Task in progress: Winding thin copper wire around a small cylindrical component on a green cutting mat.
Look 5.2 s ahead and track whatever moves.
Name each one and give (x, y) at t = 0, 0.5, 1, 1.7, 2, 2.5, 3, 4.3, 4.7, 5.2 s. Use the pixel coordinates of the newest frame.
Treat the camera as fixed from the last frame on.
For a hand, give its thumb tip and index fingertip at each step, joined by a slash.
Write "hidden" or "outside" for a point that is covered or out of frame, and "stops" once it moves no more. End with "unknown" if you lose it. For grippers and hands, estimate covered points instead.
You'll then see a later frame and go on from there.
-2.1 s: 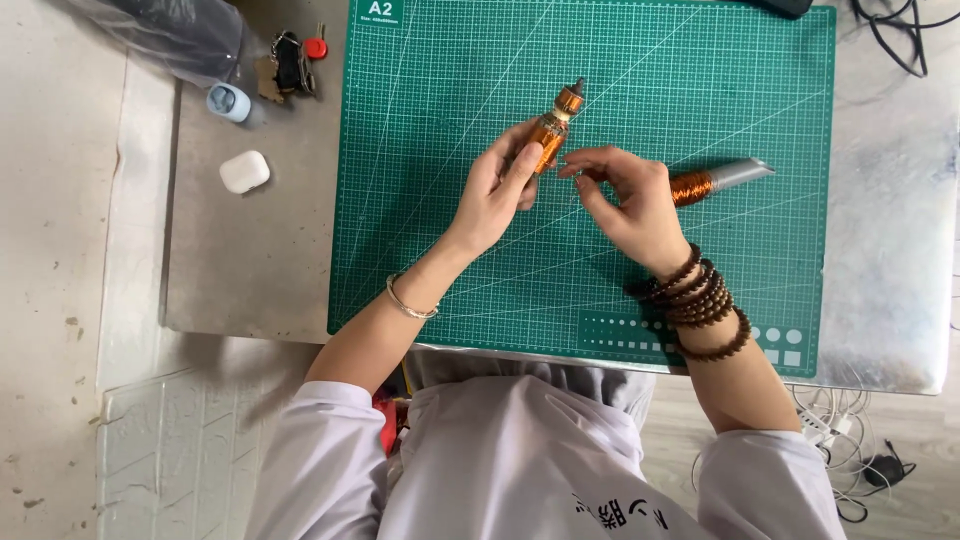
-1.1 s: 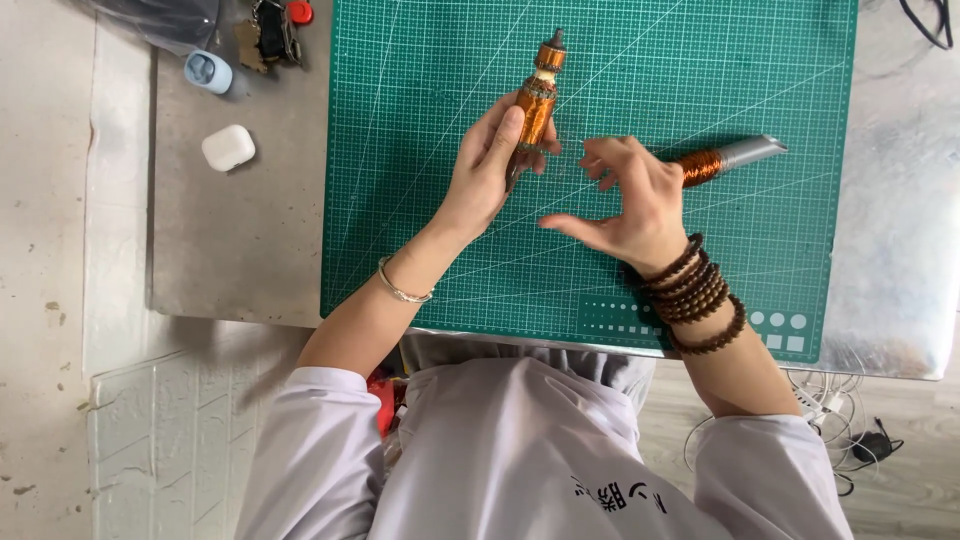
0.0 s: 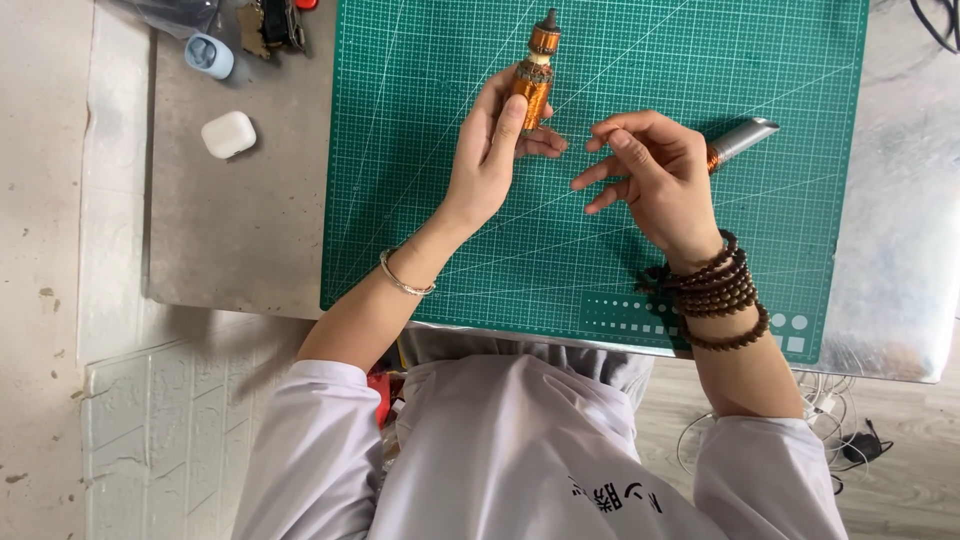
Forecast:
thin copper wire strand: (590, 138) (582, 138) (578, 143) (579, 145) (567, 155) (565, 158) (549, 169) (572, 141) (576, 151) (586, 142)
right hand: (612, 135)/(594, 132) (606, 141)/(597, 137) (591, 151)/(574, 157) (591, 145)/(569, 170) (565, 172)/(568, 175) (566, 178)/(575, 167) (564, 189)/(545, 163) (562, 194)/(581, 153) (590, 166)/(589, 162) (604, 140)/(591, 141)

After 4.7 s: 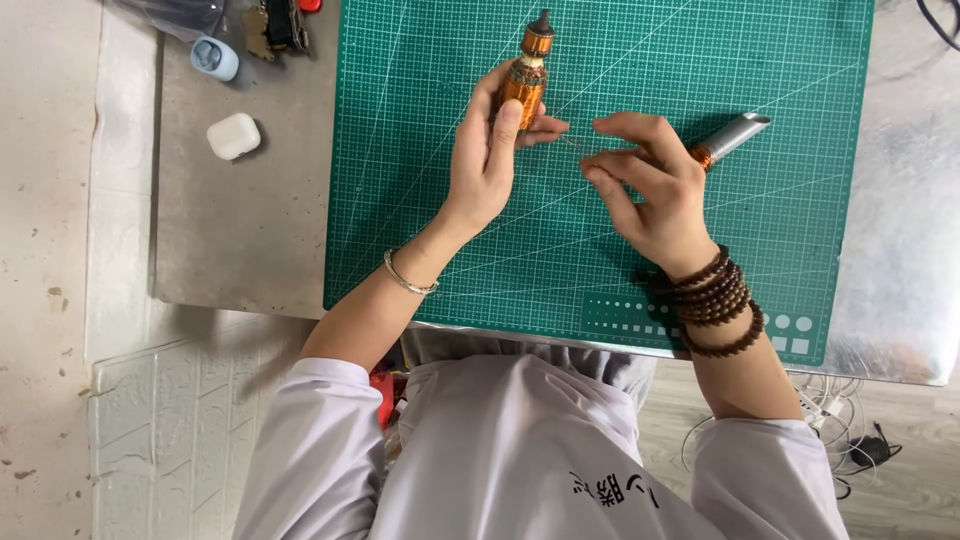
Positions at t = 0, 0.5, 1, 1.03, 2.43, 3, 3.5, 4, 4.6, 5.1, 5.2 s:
copper-wound motor armature: (523, 93) (524, 94) (520, 93) (520, 91) (526, 95) (533, 101) (527, 97) (524, 92) (523, 91) (498, 75) (502, 79)
thin copper wire strand: (576, 152) (586, 142) (569, 141) (569, 140) (574, 156) (587, 144) (586, 135) (594, 131) (570, 133) (595, 155) (597, 150)
left hand: (515, 109)/(525, 67) (516, 109)/(524, 67) (514, 107)/(520, 65) (513, 107)/(520, 64) (520, 108)/(528, 66) (531, 113)/(538, 73) (516, 104)/(540, 75) (513, 97)/(542, 84) (517, 97)/(539, 79) (486, 70)/(516, 76) (490, 73)/(521, 74)
right hand: (589, 167)/(589, 163) (604, 141)/(591, 141) (588, 168)/(581, 144) (584, 177)/(580, 141) (585, 173)/(596, 172) (630, 133)/(614, 151) (653, 117)/(644, 128) (665, 99)/(656, 99) (570, 197)/(585, 137) (614, 165)/(611, 149) (618, 152)/(617, 144)

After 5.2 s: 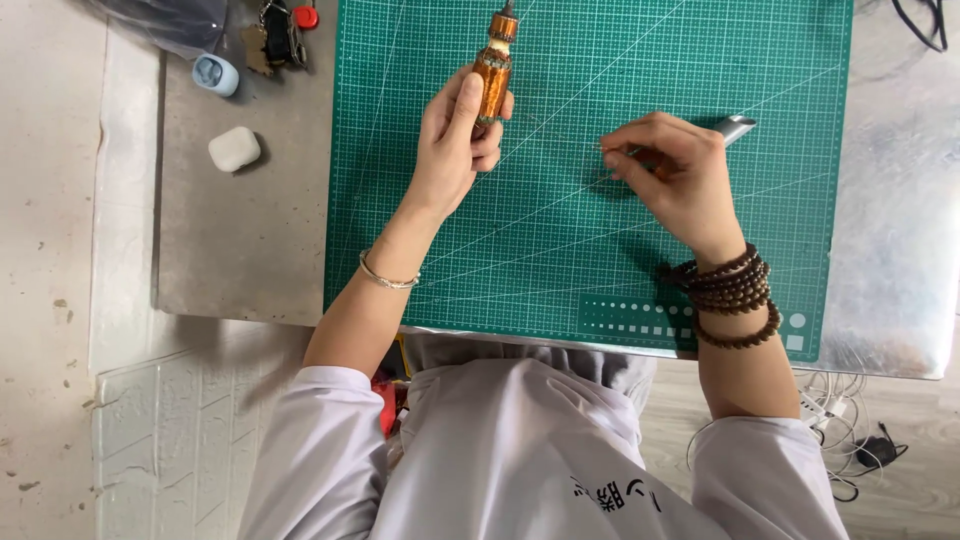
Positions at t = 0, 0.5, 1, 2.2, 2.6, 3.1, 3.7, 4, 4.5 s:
copper-wound motor armature: (490, 87) (470, 73) (466, 74) (550, 130) (554, 133) (557, 134) (558, 134) (556, 133) (550, 131)
thin copper wire strand: (585, 153) (595, 144) (584, 130) (566, 145) (571, 148) (573, 152) (572, 161) (573, 160) (579, 150)
left hand: (479, 82)/(509, 82) (453, 67)/(480, 86) (452, 73)/(482, 70) (554, 143)/(555, 106) (558, 146)/(559, 106) (552, 146)/(564, 110) (549, 141)/(564, 109) (545, 137)/(565, 108) (536, 128)/(566, 108)
right hand: (606, 155)/(604, 147) (613, 145)/(609, 146) (616, 138)/(605, 122) (568, 160)/(564, 159) (575, 159)/(573, 162) (574, 164)/(575, 166) (588, 161)/(588, 163) (593, 159)/(594, 160) (611, 147)/(610, 149)

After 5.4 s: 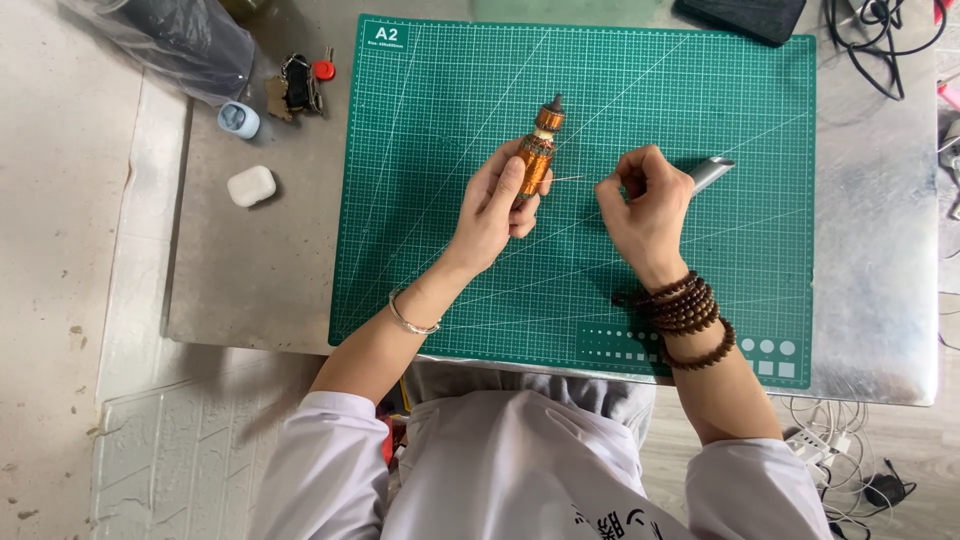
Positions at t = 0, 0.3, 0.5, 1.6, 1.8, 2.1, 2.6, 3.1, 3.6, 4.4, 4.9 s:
copper-wound motor armature: (533, 166) (523, 160) (517, 157) (532, 161) (536, 165) (538, 168) (545, 168) (544, 168) (550, 173) stops
thin copper wire strand: (571, 179) (566, 175) (563, 172) (547, 183) (546, 187) (550, 190) (560, 184) (557, 188) (561, 192) stops
left hand: (520, 159)/(548, 145) (508, 153)/(538, 138) (504, 149)/(533, 133) (531, 170)/(536, 140) (537, 173)/(543, 141) (541, 174)/(541, 141) (535, 175)/(547, 140) (533, 173)/(549, 139) (534, 170)/(561, 147) (552, 184)/(567, 147) (558, 194)/(567, 151)
right hand: (618, 178)/(616, 178) (621, 176)/(620, 176) (622, 175)/(622, 175) (544, 195)/(549, 169) (539, 197)/(555, 176) (544, 191)/(550, 188) (560, 190)/(561, 195) stops

